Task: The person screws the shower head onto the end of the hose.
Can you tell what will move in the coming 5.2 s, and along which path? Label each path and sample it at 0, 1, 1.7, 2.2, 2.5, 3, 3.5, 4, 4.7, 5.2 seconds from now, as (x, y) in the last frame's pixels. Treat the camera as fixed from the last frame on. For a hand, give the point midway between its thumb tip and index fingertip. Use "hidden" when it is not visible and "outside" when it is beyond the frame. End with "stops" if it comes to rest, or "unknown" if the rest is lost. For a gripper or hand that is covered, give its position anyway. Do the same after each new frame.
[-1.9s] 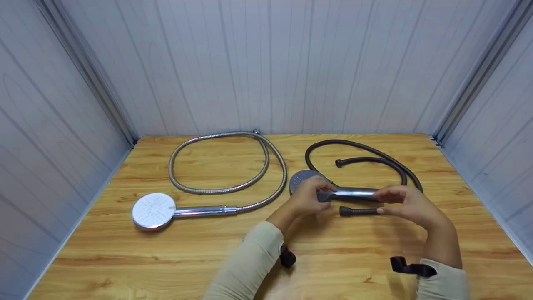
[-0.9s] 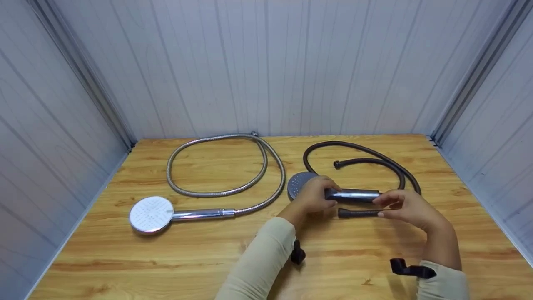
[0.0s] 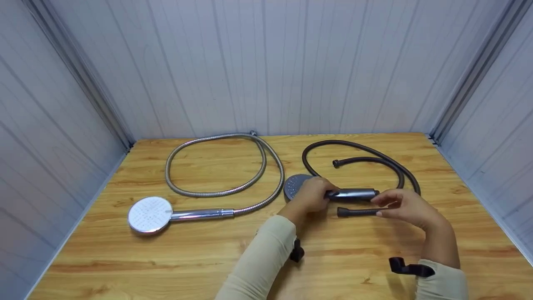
gray shower head: (331, 194) (323, 190) (319, 194) (319, 196) (317, 196) (314, 195) (309, 194) (302, 197) (298, 202) (298, 202)
left hand: (331, 192) (327, 187) (326, 191) (326, 192) (325, 192) (322, 191) (316, 190) (309, 194) (305, 200) (305, 201)
right hand: (372, 206) (356, 209) (348, 214) (348, 213) (346, 214) (349, 210) (349, 210) (351, 202) (352, 206) (347, 226)

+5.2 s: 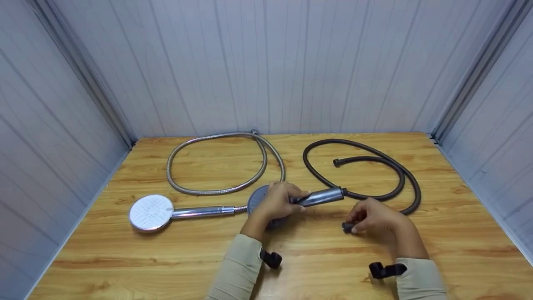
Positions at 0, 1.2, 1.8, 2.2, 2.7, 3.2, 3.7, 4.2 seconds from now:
right hand: (347, 224) (351, 206) (351, 202) (349, 204) stops

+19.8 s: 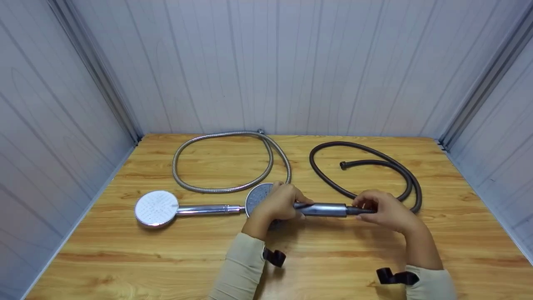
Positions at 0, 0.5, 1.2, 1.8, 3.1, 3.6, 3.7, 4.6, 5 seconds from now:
gray shower head: (298, 208) (298, 207) (298, 208) (298, 207) (300, 209) (304, 211) (305, 212) (319, 216) (326, 215)
left hand: (306, 208) (306, 208) (305, 208) (306, 208) (308, 211) (311, 214) (312, 214) (327, 217) (333, 216)
right hand: (352, 211) (352, 211) (351, 209) (351, 208) (353, 214) (356, 217) (357, 217) (371, 223) (377, 224)

